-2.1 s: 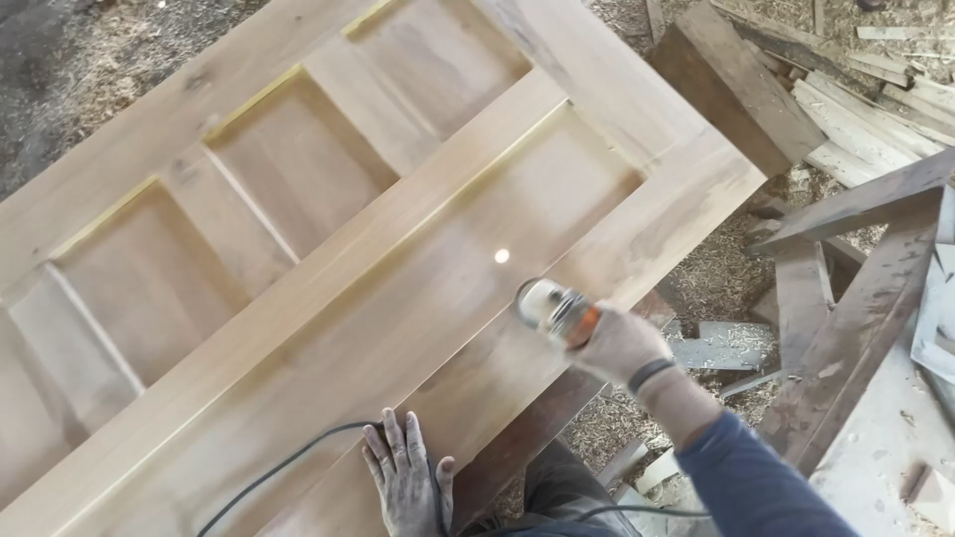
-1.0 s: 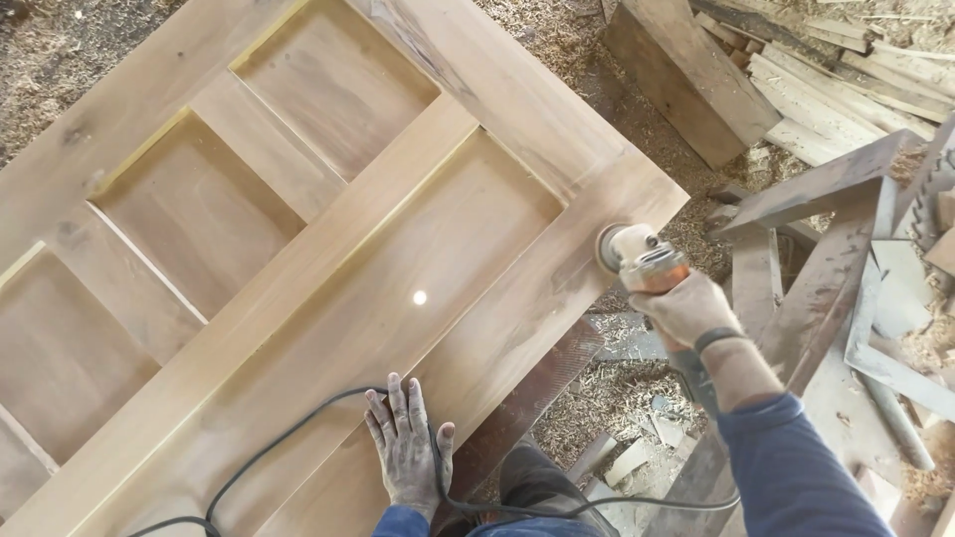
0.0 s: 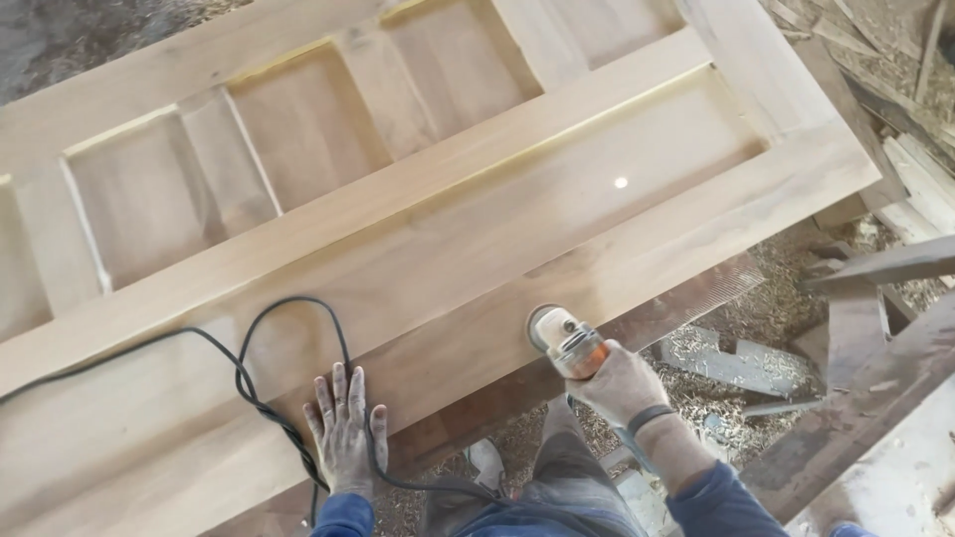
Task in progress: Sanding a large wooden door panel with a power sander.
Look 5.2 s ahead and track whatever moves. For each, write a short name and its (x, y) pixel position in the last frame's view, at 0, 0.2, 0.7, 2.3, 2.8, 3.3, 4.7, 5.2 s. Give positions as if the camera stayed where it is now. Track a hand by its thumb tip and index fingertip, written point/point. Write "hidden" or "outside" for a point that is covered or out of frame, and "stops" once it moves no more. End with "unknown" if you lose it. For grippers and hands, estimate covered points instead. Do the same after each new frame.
orange and grey power sander: (573, 346) (503, 376) (484, 370) (796, 220) (811, 214) (836, 177) (853, 204) (730, 275)
black power cord: (328, 310) (284, 329) (244, 372) hidden (493, 297) (508, 289) (505, 285) (493, 269)
left hand: (381, 404)/(356, 368) (336, 417)/(309, 383) (334, 419)/(295, 399) unknown
right hand: (571, 387)/(593, 366) (512, 416)/(534, 389) (503, 410)/(520, 375) (785, 237)/(800, 246) (815, 241)/(822, 242) (821, 207)/(838, 208) (833, 231)/(843, 235) (726, 308)/(745, 296)

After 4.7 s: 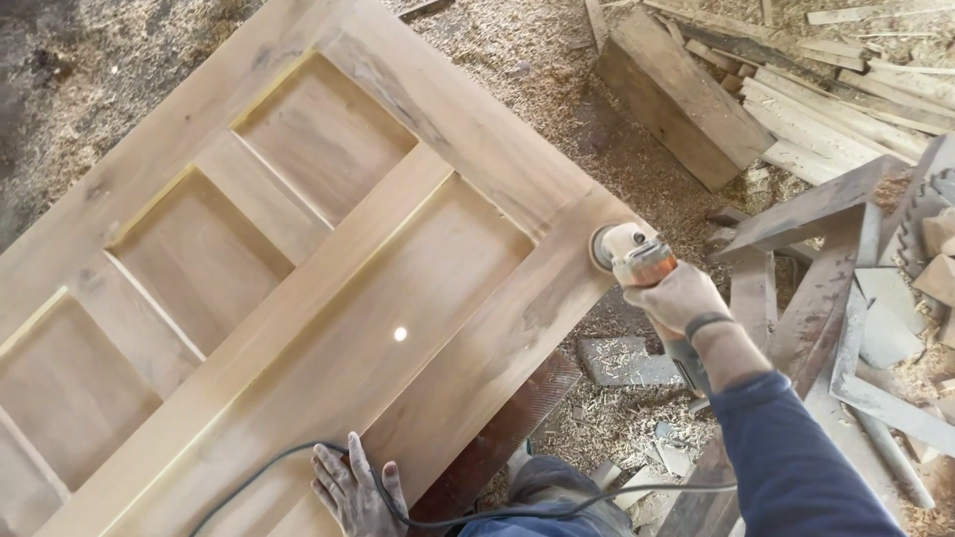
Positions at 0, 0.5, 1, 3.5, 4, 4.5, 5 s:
orange and grey power sander: (642, 263) (532, 374) (357, 486) hidden hidden hidden outside
black power cord: (313, 445) (290, 438) (183, 484) outside outside outside outside
left hand: (392, 460)/(348, 434) (369, 468)/(332, 437) outside/(226, 518) outside outside outside outside
right hand: (626, 298)/(645, 292) (530, 415)/(554, 390) (373, 526)/(393, 485) unknown

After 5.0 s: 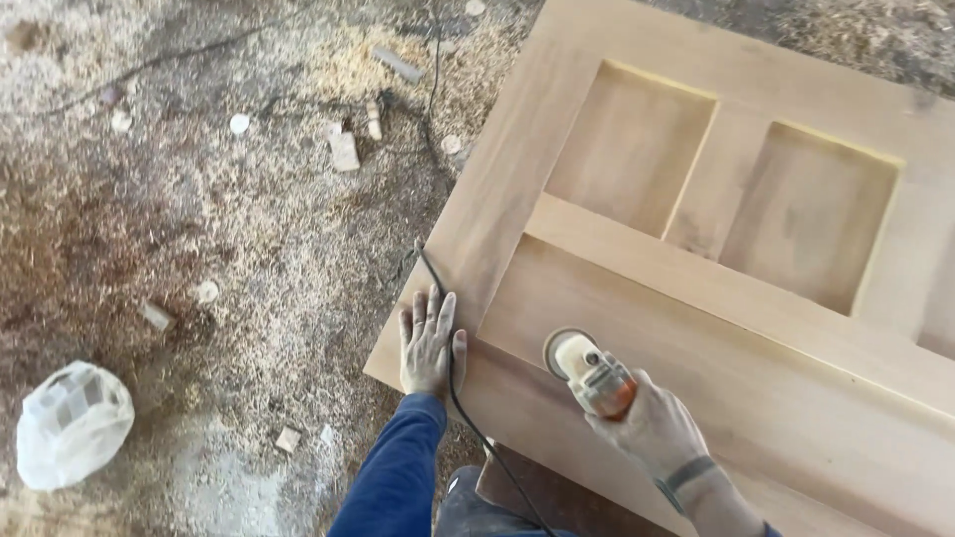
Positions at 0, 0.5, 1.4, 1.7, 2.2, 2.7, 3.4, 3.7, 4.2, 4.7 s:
orange and grey power sander: (597, 380) (536, 342) (548, 329) (527, 340) (553, 356) (669, 425) (609, 418) (532, 384) (561, 351) (540, 318)
black power cord: (445, 298) (437, 297) (444, 299) (444, 298) (448, 298) (448, 300) (473, 254) (476, 246) stops
left hand: (460, 332)/(446, 291) (458, 333)/(446, 294) (464, 335)/(450, 294) (464, 336)/(450, 295) (467, 333)/(451, 294) (467, 334)/(451, 292) (476, 287)/(477, 244) stops
right hand: (591, 417)/(623, 391) (531, 374)/(560, 351) (532, 354)/(571, 344) (516, 368)/(553, 354) (540, 384)/(575, 373) (643, 450)/(679, 444) (579, 434)/(611, 437) (511, 399)/(546, 399) (528, 365)/(561, 374) (514, 329)/(548, 345)

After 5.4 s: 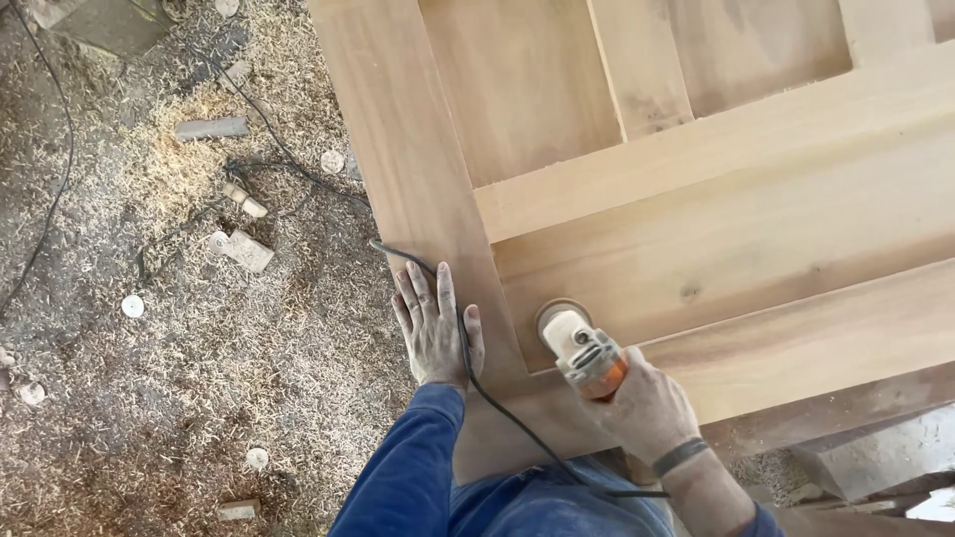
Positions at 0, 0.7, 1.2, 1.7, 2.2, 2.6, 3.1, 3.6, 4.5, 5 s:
orange and grey power sander: (588, 358) (591, 290) (598, 268) (822, 220) (686, 257) (557, 283) (582, 331) (794, 247) (800, 229) (818, 228)
black power cord: (439, 276) (439, 275) (444, 272) (464, 307) (461, 303) (455, 300) (457, 300) (591, 248) (620, 237) (620, 241)
left hand: (472, 307)/(438, 264) (472, 306)/(438, 263) (474, 305)/(441, 261) (481, 301)/(443, 261) (481, 301)/(443, 259) (476, 304)/(440, 260) (478, 302)/(443, 258) (615, 288)/(584, 234) (639, 278)/(620, 226) (644, 277)/(620, 227)
right hand: (585, 392)/(615, 371) (582, 326)/(614, 304) (598, 309)/(626, 283) (783, 253)/(813, 253) (665, 293)/(696, 280) (549, 320)/(589, 299) (583, 366)/(621, 344) (766, 282)/(793, 265) (784, 256)/(808, 245) (812, 266)/(843, 246)

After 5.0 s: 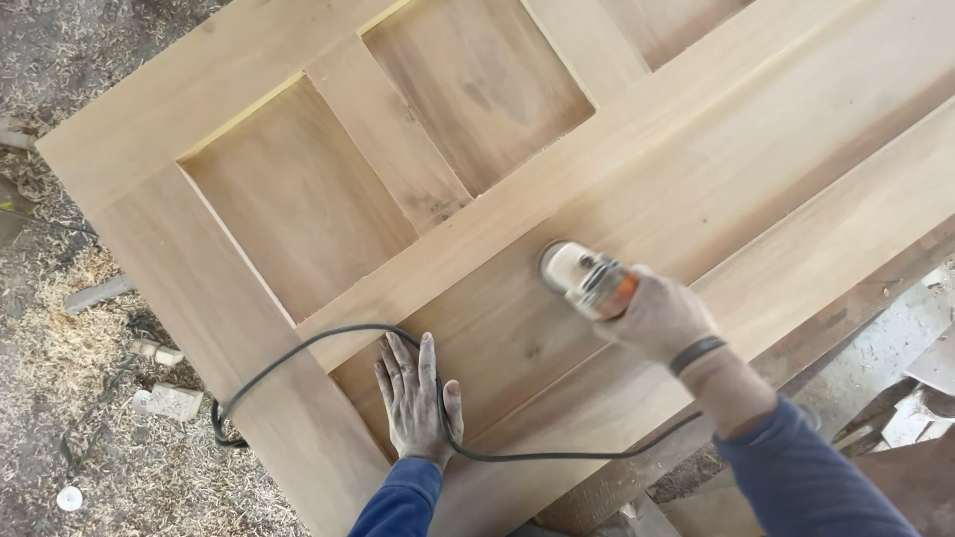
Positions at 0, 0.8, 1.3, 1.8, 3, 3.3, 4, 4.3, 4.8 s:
orange and grey power sander: (594, 283) (582, 273) (473, 362) (605, 309) (522, 361) (474, 399) (719, 262) (800, 198) (876, 157)
black power cord: (422, 349) (413, 350) (371, 360) (449, 367) (390, 331) (434, 342) (599, 313) (591, 332) (597, 329)
left hand: (453, 378)/(421, 334) (440, 385)/(415, 337) (396, 398)/(383, 345) (484, 386)/(452, 337) (431, 382)/(422, 276) (476, 433)/(472, 284) (655, 330)/(607, 286) (644, 342)/(598, 307) (646, 339)/(601, 306)
right hand: (596, 322)/(622, 292) (576, 314)/(603, 290) (483, 398)/(512, 364) (597, 339)/(632, 322) (527, 404)/(555, 373) (472, 427)/(494, 399) (756, 292)/(758, 257) (812, 240)/(813, 202) (873, 204)/(884, 179)

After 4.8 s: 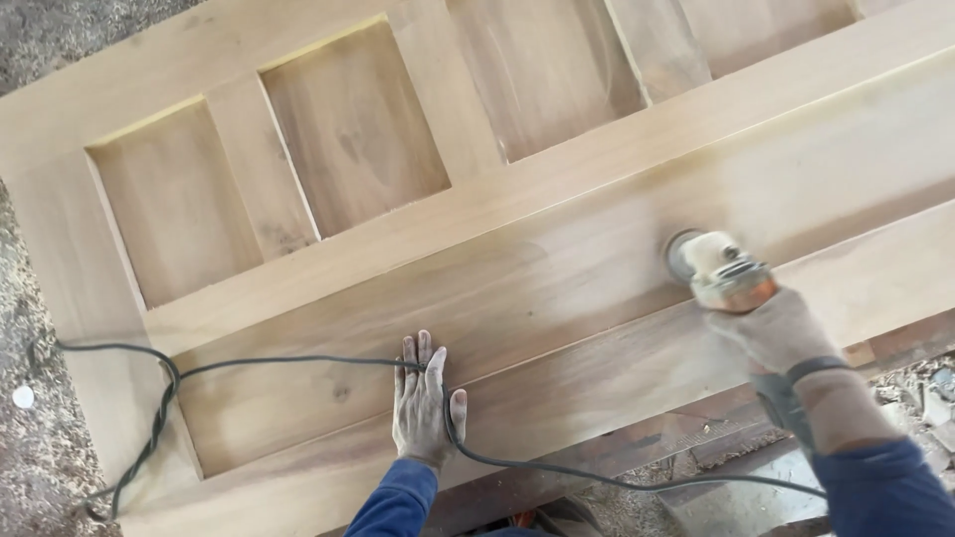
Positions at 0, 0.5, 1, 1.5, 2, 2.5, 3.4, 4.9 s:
orange and grey power sander: (727, 279) (574, 323) (435, 363) (358, 355) (648, 256) (865, 173) (713, 239) (817, 234)
black power cord: (422, 365) (379, 368) (253, 417) (172, 397) (473, 301) (531, 294) (480, 299) (579, 277)
left hand: (460, 386)/(438, 347) (416, 395)/(401, 349) (287, 436)/(274, 387) (208, 425)/(197, 359) (512, 328)/(489, 281) (571, 315)/(547, 276) (522, 318)/(495, 279) (616, 302)/(594, 261)
right hand: (709, 321)/(734, 300) (574, 365)/(594, 335) (446, 403)/(467, 363) (376, 387)/(396, 349) (642, 299)/(668, 266) (839, 214)/(866, 207) (697, 280)/(720, 268) (821, 278)/(830, 245)

